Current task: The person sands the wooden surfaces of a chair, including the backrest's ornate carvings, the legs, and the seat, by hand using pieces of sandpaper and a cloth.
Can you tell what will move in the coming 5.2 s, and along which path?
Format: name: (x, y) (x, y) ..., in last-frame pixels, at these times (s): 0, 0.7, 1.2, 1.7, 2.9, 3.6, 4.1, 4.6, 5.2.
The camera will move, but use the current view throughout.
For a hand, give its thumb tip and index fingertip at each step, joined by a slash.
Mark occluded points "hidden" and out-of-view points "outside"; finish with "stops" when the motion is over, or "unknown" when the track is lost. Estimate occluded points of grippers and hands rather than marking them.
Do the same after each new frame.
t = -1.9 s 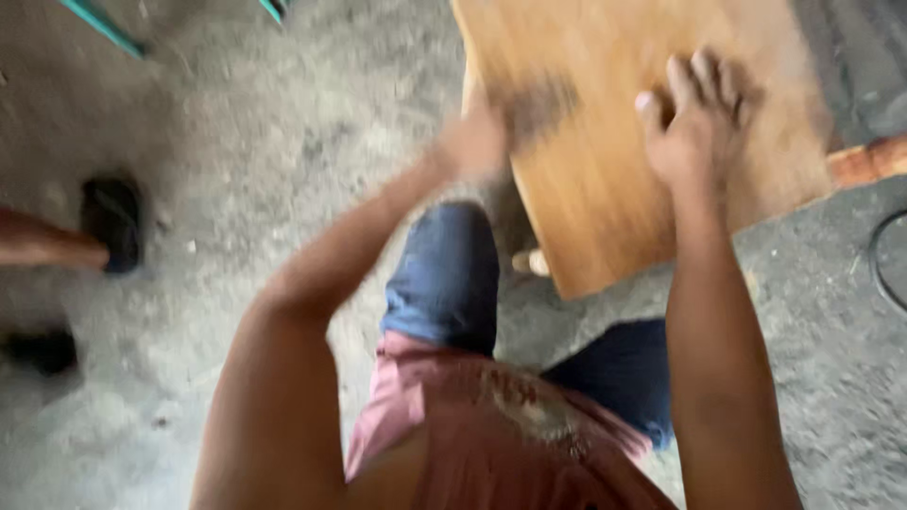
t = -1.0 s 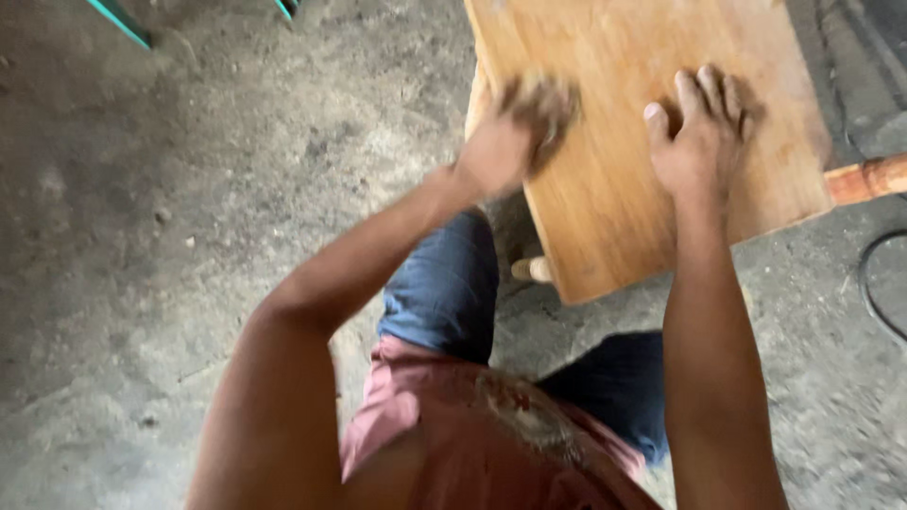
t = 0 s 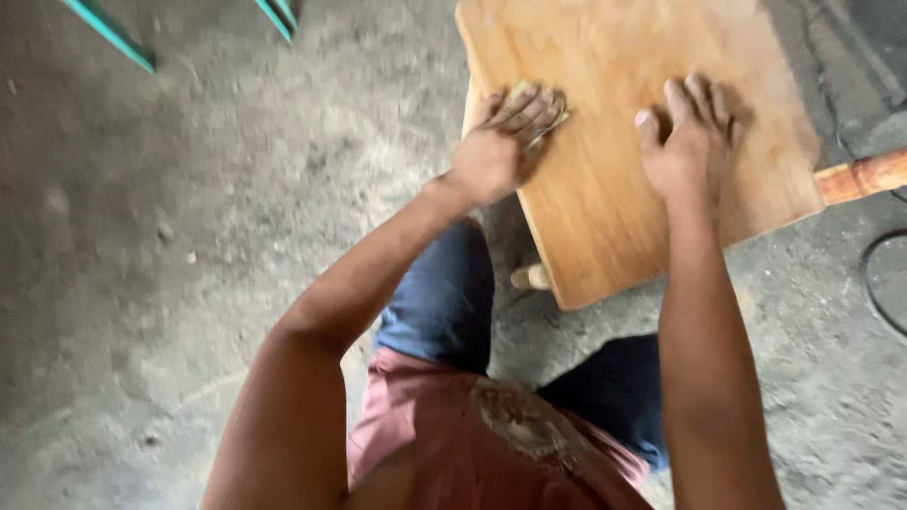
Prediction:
wooden chair with carved backrest: (641, 130) (641, 130) (641, 130) (641, 130) (620, 134) (593, 125) (606, 117) (615, 111) (608, 101)
piece of sandpaper: (536, 111) (517, 119) (492, 92) (469, 56) hidden (538, 271) (545, 154) (507, 57) outside
left hand: (539, 147)/(552, 117) (515, 141)/(521, 116) (470, 109)/(456, 97) (477, 52)/(472, 50) (495, 69)/(490, 50) (524, 280)/(542, 264) unknown
right hand: (653, 112)/(677, 75) (641, 121)/(667, 90) (648, 120)/(669, 84) (646, 122)/(667, 87) (646, 122)/(665, 93) (651, 152)/(639, 134) (519, 168)/(522, 132) (484, 73)/(483, 42) (470, 26)/outside

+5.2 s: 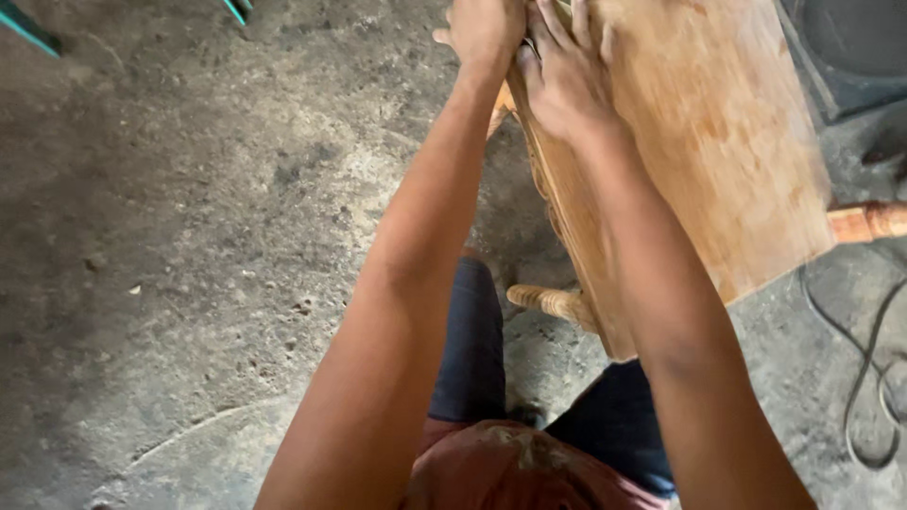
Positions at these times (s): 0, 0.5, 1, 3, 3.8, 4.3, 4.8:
wooden chair with carved backrest: (669, 156) (672, 165) (677, 170) hidden (683, 172) (848, 267) (870, 296)
piece of sandpaper: (560, 21) (572, 93) (568, 28) (659, 147) (690, 376) outside outside
right hand: (531, 68)/(536, 22) (550, 112)/(543, 75) (544, 48)/(545, 12) (612, 182)/(633, 136) (677, 346)/(705, 340) outside outside/(893, 318)

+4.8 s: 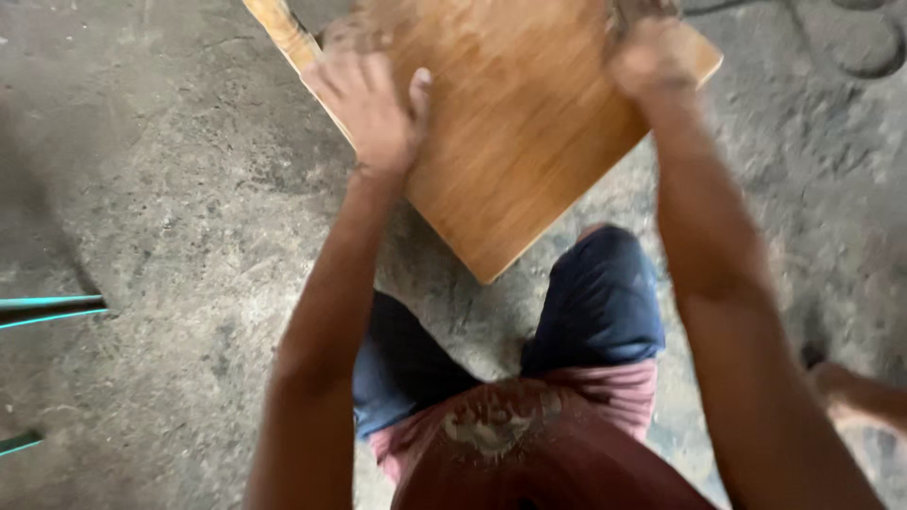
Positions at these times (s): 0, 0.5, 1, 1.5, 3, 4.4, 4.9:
piece of sandpaper: (638, 17) (585, 49) (602, 22) (607, 21) (604, 9) (642, 18) (590, 48)
left hand: (421, 83)/(377, 56) (444, 86)/(401, 42) (446, 91)/(404, 48) (447, 89)/(404, 49) (442, 90)/(401, 52) (435, 77)/(391, 41) (419, 149)/(381, 113)
right hand: (593, 49)/(589, 51) (560, 57)/(571, 39) (589, 41)/(594, 44) (613, 23)/(617, 16) (586, 46)/(598, 26) (589, 66)/(599, 34) (550, 84)/(548, 55)

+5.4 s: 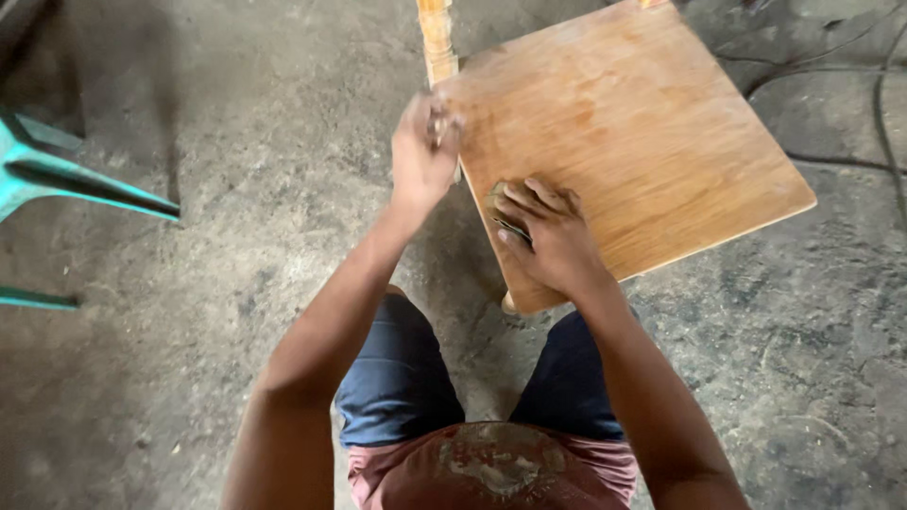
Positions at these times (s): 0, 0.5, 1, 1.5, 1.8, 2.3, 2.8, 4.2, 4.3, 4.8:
wooden chair with carved backrest: (616, 149) (587, 98) (587, 98) (587, 98) (587, 98) hidden outside outside outside hidden
piece of sandpaper: (510, 210) (538, 160) outside outside outside outside outside outside outside outside
left hand: (453, 119)/(441, 90) outside unknown
right hand: (501, 234)/(500, 198) (523, 166)/(510, 141) outside outside outside outside outside outside outside outside

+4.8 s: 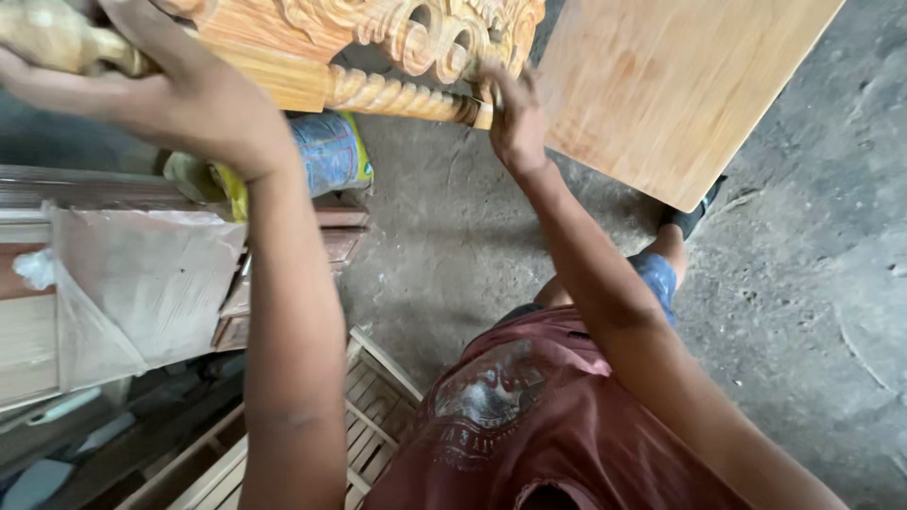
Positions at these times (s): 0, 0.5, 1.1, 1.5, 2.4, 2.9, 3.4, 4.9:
wooden chair with carved backrest: (539, 57) (550, 57) (550, 57) (550, 57) (534, 44) (530, 64) (529, 19) (529, 166)
piece of sandpaper: (493, 78) (504, 41) (522, 154) (505, 158) outside (504, 29) (471, 59) hidden
left hand: (112, 8)/(40, 32) (458, 149)/(465, 151) (503, 163)/(504, 174) (486, 159)/(482, 169) outside outside outside outside
right hand: (497, 85)/(471, 63) (510, 83)/(507, 39) (523, 193)/(522, 161) (510, 205)/(516, 129) (564, 1)/outside (520, 51)/(513, 59) (458, 64)/(467, 77) unknown

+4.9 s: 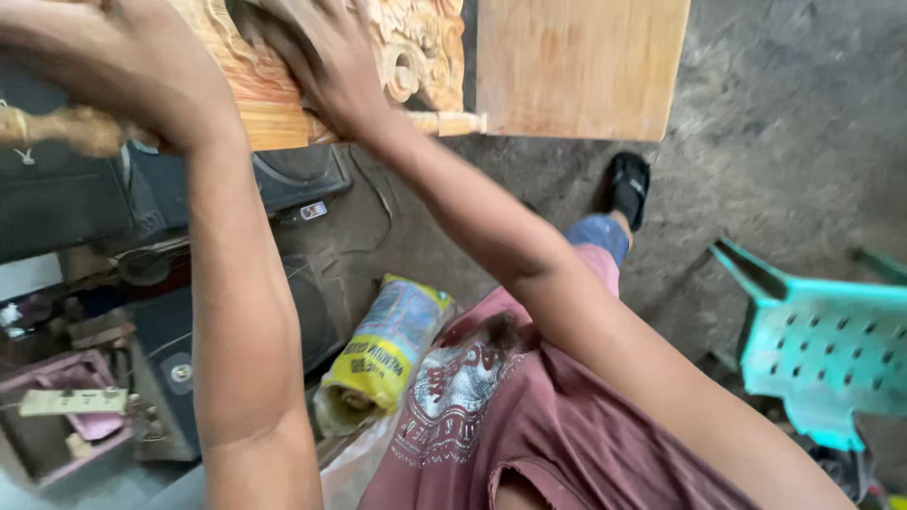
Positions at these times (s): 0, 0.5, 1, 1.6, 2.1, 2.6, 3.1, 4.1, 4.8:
wooden chair with carved backrest: (461, 64) (443, 42) outside outside outside (435, 0) outside outside (475, 24)
piece of sandpaper: hidden outside (380, 43) outside outside outside outside outside (609, 62)
left hand: outside outside outside outside outside outside outside outside (469, 170)/(480, 130)

